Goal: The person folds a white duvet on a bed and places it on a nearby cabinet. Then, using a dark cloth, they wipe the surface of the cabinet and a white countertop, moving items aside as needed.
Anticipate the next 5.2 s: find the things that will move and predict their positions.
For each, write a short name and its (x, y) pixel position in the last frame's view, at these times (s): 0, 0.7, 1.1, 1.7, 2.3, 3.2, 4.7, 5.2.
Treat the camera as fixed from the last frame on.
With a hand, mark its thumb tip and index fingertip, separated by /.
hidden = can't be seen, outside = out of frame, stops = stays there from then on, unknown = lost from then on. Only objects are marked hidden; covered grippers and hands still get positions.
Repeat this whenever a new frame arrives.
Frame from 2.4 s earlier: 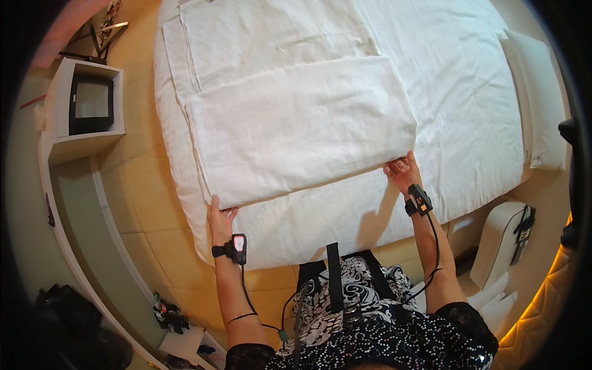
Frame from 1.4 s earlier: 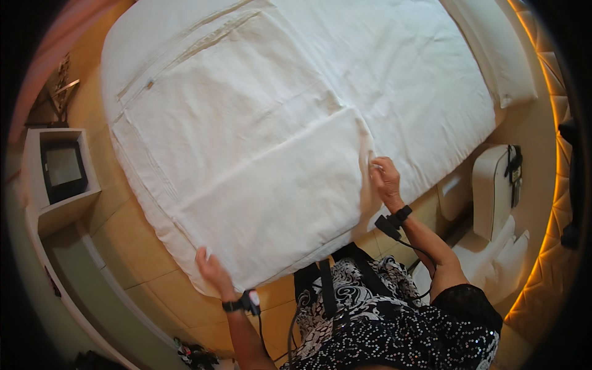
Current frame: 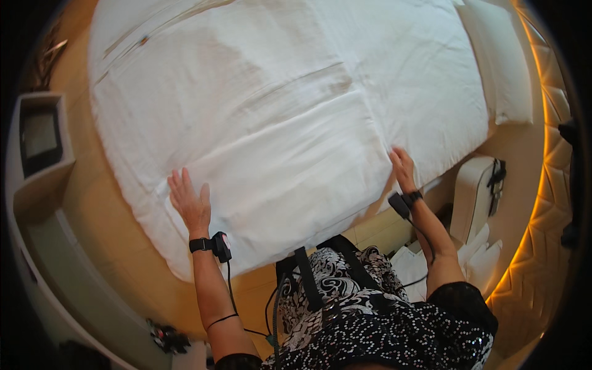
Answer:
white duvet cover: (254, 139) (249, 151) (255, 170) (241, 134) (236, 131) (229, 127) (245, 151) (237, 155)
left hand: (203, 184)/(183, 168) (220, 268)/(222, 260) (236, 304)/(231, 295) (124, 239)/(132, 223) (198, 210)/(176, 197) (202, 210)/(177, 200) (180, 225)/(164, 217) (190, 212)/(167, 207)
right hand: (392, 152)/(391, 148) (381, 183)/(375, 180) (386, 224)/(380, 215) (398, 123)/(383, 118) (318, 153)/(317, 129) (345, 102)/(346, 82) (360, 122)/(361, 118) (324, 71)/(321, 66)

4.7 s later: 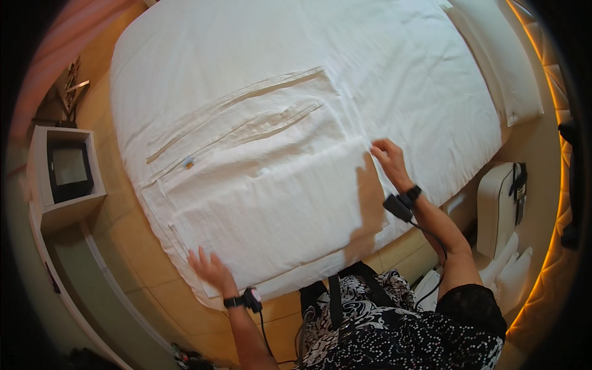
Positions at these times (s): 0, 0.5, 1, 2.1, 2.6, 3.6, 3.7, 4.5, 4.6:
white duvet cover: (268, 185) (262, 189) (251, 193) (262, 189) (256, 191) (242, 157) (242, 157) (240, 174) (240, 174)
left hand: (211, 254)/(196, 248) (221, 243)/(199, 238) (219, 247)/(198, 242) (210, 250)/(193, 243) (217, 286)/(225, 278) (143, 236)/(143, 228) (165, 230)/(152, 223) (200, 218)/(176, 208) (201, 218)/(178, 209)
right hand: (373, 148)/(374, 143) (333, 101)/(329, 96) (332, 99)/(331, 100) (389, 212)/(382, 221) (368, 207)/(360, 206) (368, 134)/(362, 130) (348, 144)/(348, 135) (334, 154)/(334, 126) (334, 152)/(334, 125)

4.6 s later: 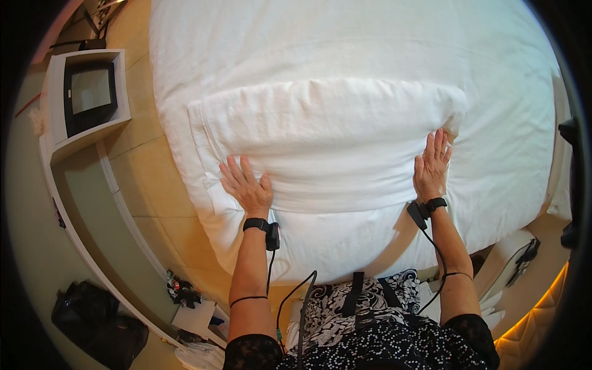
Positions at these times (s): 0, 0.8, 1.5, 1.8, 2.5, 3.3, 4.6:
white duvet cover: (330, 145) (355, 118) (349, 122) (350, 135) (307, 168) (339, 176) (328, 180)
left hand: (266, 171)/(243, 155) (264, 177)/(245, 161) (297, 175)/(279, 156) (312, 173)/(298, 153) (200, 181)/(217, 155) (321, 239)/(328, 232) (294, 197)/(291, 188)
right hand: (420, 156)/(432, 133) (432, 156)/(446, 146) (444, 137)/(438, 136) (444, 153)/(432, 145) (401, 203)/(392, 194) (406, 195)/(391, 197) (380, 142)/(386, 148)

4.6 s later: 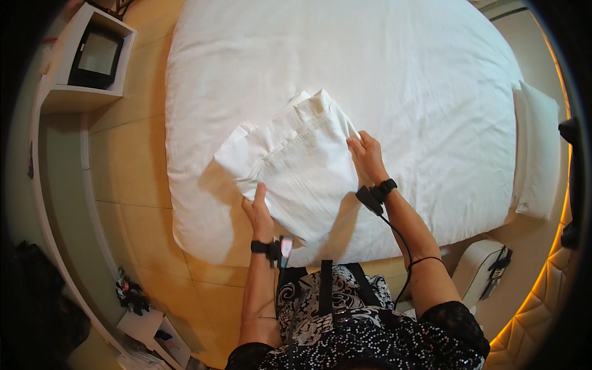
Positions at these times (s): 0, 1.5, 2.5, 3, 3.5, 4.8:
white duvet cover: (298, 166) (301, 184) (276, 236) (240, 304) (212, 317) (183, 352)
left hand: (263, 183)/(259, 178) (268, 233)/(255, 221) (262, 273)/(268, 265) (245, 330)/(254, 320) (243, 332)/(251, 322) (186, 350)/(182, 351)
right hand: (347, 139)/(352, 146) (340, 231)/(342, 225) (337, 243)/(333, 237) (254, 288)/(258, 274) (194, 317)/(199, 309) (178, 353)/(175, 346)

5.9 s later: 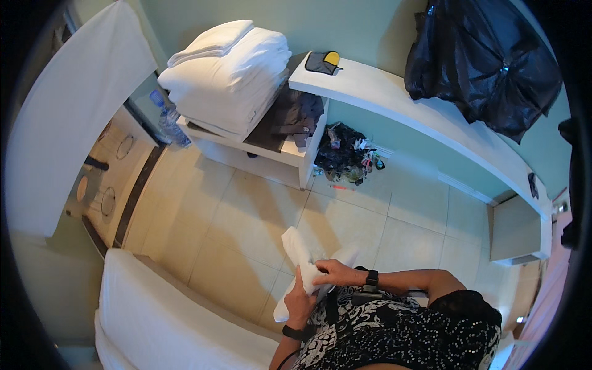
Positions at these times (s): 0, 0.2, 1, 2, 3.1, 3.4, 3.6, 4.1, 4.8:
white duvet cover: (307, 268) (292, 256) (271, 187) (170, 180) (164, 29) (173, 20) (187, 30) (183, 34) (189, 34)
left hand: (317, 288)/(299, 266) (300, 284)/(283, 262) (267, 215)/(265, 202) (158, 186)/(159, 177) (134, 8)/(145, 8) outside/(162, 3) (164, 29)/(171, 34) (160, 49)/(165, 51) (159, 42)/(169, 49)
right hand: (313, 281)/(314, 276) (292, 273)/(292, 269) (254, 183)/(248, 176) (206, 186)/(205, 178) (220, 57)/(227, 67) (220, 9)/(220, 16) (214, 17)/(215, 23) (201, 23)/(208, 27) (218, 21)/(216, 25)

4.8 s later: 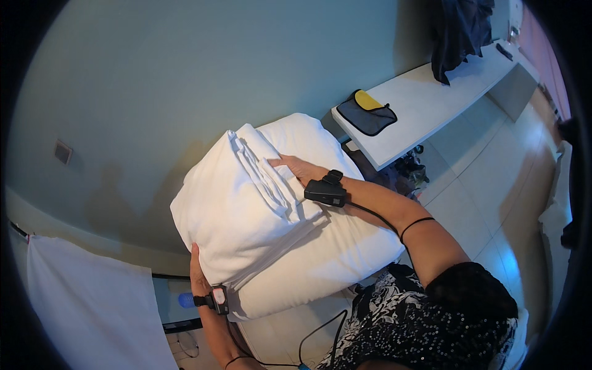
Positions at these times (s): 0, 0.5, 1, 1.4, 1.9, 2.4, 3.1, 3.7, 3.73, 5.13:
white duvet cover: (236, 203) (247, 191) (258, 185) (204, 177) stops
gray and yellow cleaning cloth: (366, 112) (366, 112) (366, 112) (366, 112) (371, 120) (389, 234) (310, 341) hidden hidden hidden
left hand: (192, 243)/(207, 237) (190, 243)/(198, 239) (216, 238)/(202, 223) (233, 242)/(213, 223) (243, 239)/(227, 217) (312, 274)/(296, 262) (320, 336)/(321, 333) (360, 344)/(363, 344) (349, 345)/(350, 345) (321, 298)/(325, 295)
right hand: (269, 160)/(262, 166) (288, 162)/(281, 156) (296, 175)/(290, 173) (374, 143)/(371, 139) (385, 132)/(385, 123) (407, 227)/(405, 224) (328, 299)/(326, 297) (349, 245)/(352, 243) (349, 245)/(352, 243) (425, 297)/(424, 299)

